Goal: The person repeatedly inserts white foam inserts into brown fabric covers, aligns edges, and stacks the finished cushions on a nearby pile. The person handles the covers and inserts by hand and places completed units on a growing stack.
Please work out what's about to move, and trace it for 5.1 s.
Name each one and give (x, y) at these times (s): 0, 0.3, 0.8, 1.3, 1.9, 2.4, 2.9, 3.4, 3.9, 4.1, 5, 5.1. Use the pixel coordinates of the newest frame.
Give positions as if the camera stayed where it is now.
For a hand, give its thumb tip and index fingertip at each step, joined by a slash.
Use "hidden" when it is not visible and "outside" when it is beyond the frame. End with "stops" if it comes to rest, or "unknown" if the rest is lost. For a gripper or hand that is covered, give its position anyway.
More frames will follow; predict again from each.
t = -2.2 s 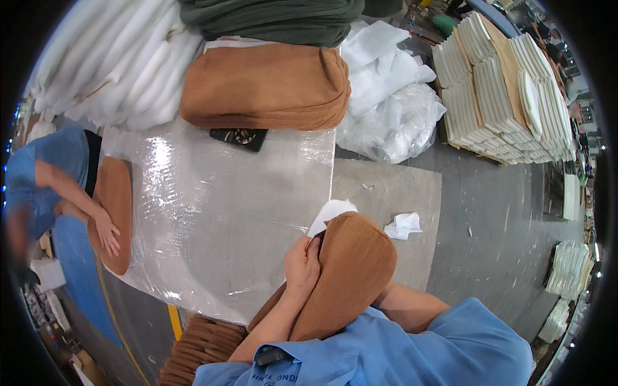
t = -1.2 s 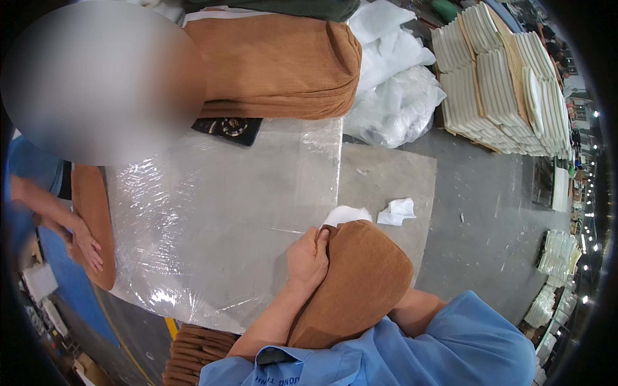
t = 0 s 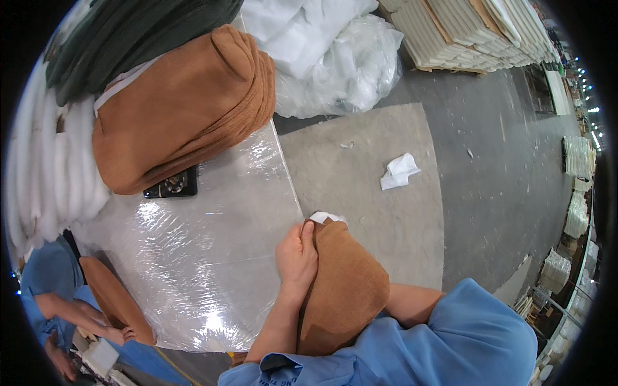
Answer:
brown fabric cushion cover with foam insert: (339, 289) (337, 288) (341, 297) (340, 299) (314, 300) (314, 294) (340, 301) (349, 302) (357, 297) (353, 299) stops
left hand: (309, 223)/(308, 236) (318, 212)/(315, 227) (328, 233)/(322, 237) (330, 237)/(325, 239) (296, 243)/(302, 247) (310, 239)/(314, 243) (323, 236)/(314, 248) (348, 233)/(337, 243) (347, 226)/(337, 240) (346, 224)/(337, 236) (350, 238)/(339, 244) (350, 239)/(340, 244)
right hand: (345, 248)/(332, 252) (347, 250)/(335, 253) (355, 218)/(347, 212) (350, 228)/(345, 227) (318, 242)/(320, 242) (320, 236)/(326, 236) (330, 232)/(333, 238) (359, 228)/(355, 229) (350, 229)/(352, 235) (350, 229)/(351, 236) (370, 230)/(367, 230) (366, 235)/(363, 236)

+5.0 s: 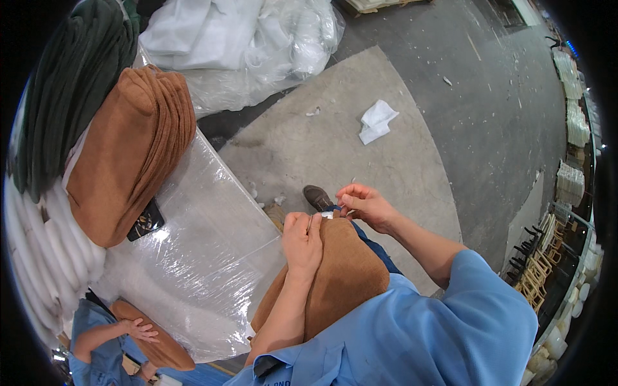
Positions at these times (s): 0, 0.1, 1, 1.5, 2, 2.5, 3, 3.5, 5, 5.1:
brown fabric cushion cover with foam insert: (338, 277) (338, 277) (338, 272) (335, 282) (338, 272) (320, 282) (328, 271) (319, 271) (311, 289) (312, 288)
left hand: (318, 216)/(311, 224) (318, 216)/(311, 224) (314, 208)/(309, 224) (321, 209)/(317, 222) (315, 206)/(313, 218) (314, 210)/(316, 220) (313, 209)/(310, 219) (303, 208)/(305, 220) (272, 281)/(266, 280) (267, 276)/(260, 276)
right hand: (342, 199)/(339, 200) (339, 206)/(337, 207) (321, 205)/(329, 211) (334, 205)/(336, 213) (321, 204)/(328, 211) (326, 208)/(326, 219) (320, 207)/(318, 215) (310, 213)/(311, 221) (318, 226)/(318, 222) (320, 223)/(319, 219)

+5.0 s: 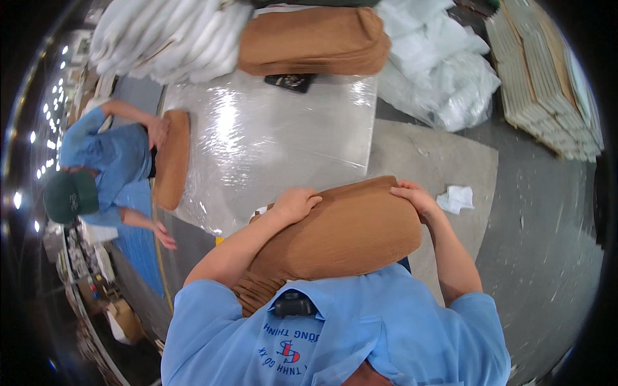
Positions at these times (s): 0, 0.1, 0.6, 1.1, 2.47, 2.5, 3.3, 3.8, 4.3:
brown fabric cushion cover with foam insert: (340, 230) (339, 231) (334, 223) (306, 207) (316, 238) (316, 237) (325, 239) (326, 239) (324, 231)
left hand: (322, 197)/(316, 195) (322, 192)/(315, 190) (218, 188)/(221, 185) (281, 227)/(273, 211) (384, 224)/(379, 213) (381, 224)/(377, 211) (379, 224)/(375, 213) (381, 225)/(375, 216) (385, 205)/(376, 206)
right hand: (391, 189)/(390, 191) (392, 190)/(391, 190) (387, 188)/(387, 189) (371, 193)/(373, 186) (364, 232)/(357, 222) (364, 231)/(357, 222) (375, 229)/(362, 225) (375, 228)/(362, 225) (378, 216)/(368, 211)

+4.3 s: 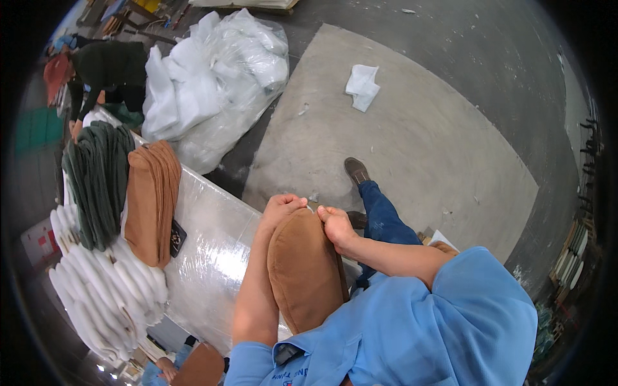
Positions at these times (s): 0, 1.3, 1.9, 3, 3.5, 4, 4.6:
brown fabric cushion cover with foam insert: (305, 272) (348, 247) (356, 244) (345, 250) (331, 276) (324, 285) (329, 286)
left hand: (304, 200)/(302, 210) (319, 194)/(323, 205) (319, 191)/(323, 201) (313, 193)/(317, 202) (300, 265)/(304, 259) (291, 284)/(293, 279) (296, 305)/(304, 303)
right hand: (318, 207)/(309, 216) (324, 195)/(320, 204) (316, 215)/(313, 215) (318, 190)/(314, 207) (300, 221)/(312, 227) (285, 262)/(285, 243) (274, 257)/(282, 244)

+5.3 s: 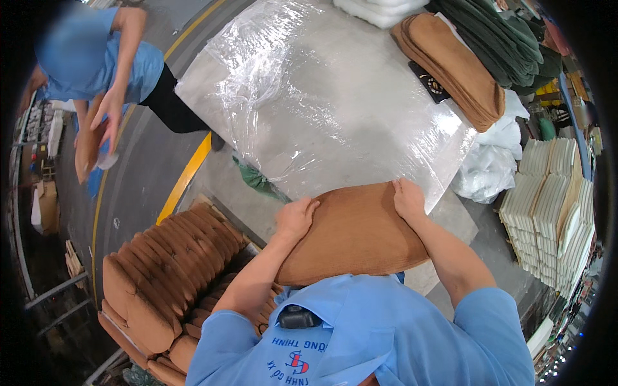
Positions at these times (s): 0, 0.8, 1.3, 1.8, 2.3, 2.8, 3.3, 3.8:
brown fabric cushion cover with foam insert: (351, 234) (349, 233) (352, 218) (378, 229) (386, 243) (378, 236) (379, 237) (374, 233)
left hand: (319, 202)/(310, 206) (257, 240)/(282, 230) (255, 218)/(278, 208) (268, 233)/(287, 221) (286, 241)/(298, 224) (336, 220)/(328, 201) (377, 212)/(364, 204) (369, 206)/(362, 199)
right hand: (394, 179)/(398, 187) (452, 207)/(428, 208) (441, 185)/(416, 193) (474, 202)/(448, 203) (468, 229)/(452, 231) (433, 205)/(432, 207) (420, 191)/(416, 191) (420, 185)/(415, 190)

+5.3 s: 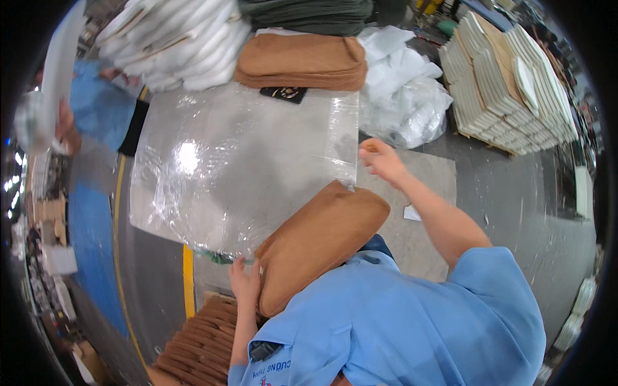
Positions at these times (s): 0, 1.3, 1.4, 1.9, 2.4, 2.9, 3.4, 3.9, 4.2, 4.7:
brown fabric cushion cover with foam insert: (317, 243) (317, 255) (320, 251) (330, 249) (334, 246) (332, 248) (338, 251) stops
left hand: (257, 259)/(247, 257) (294, 251)/(294, 250) (301, 249)/(298, 248) (295, 242)/(293, 239) (297, 231)/(295, 236) (279, 238)/(272, 234) (285, 291)/(278, 294) (275, 293)/(286, 301) (273, 287)/(284, 297) (271, 282)/(286, 287)
right hand: (359, 153)/(362, 151) (347, 266)/(315, 263) (333, 255)/(307, 245) (322, 214)/(316, 206) (313, 205)/(318, 203) (315, 191)/(312, 176) (363, 200)/(377, 202) (362, 192)/(379, 200) (362, 191)/(375, 201) (355, 187)/(368, 200)

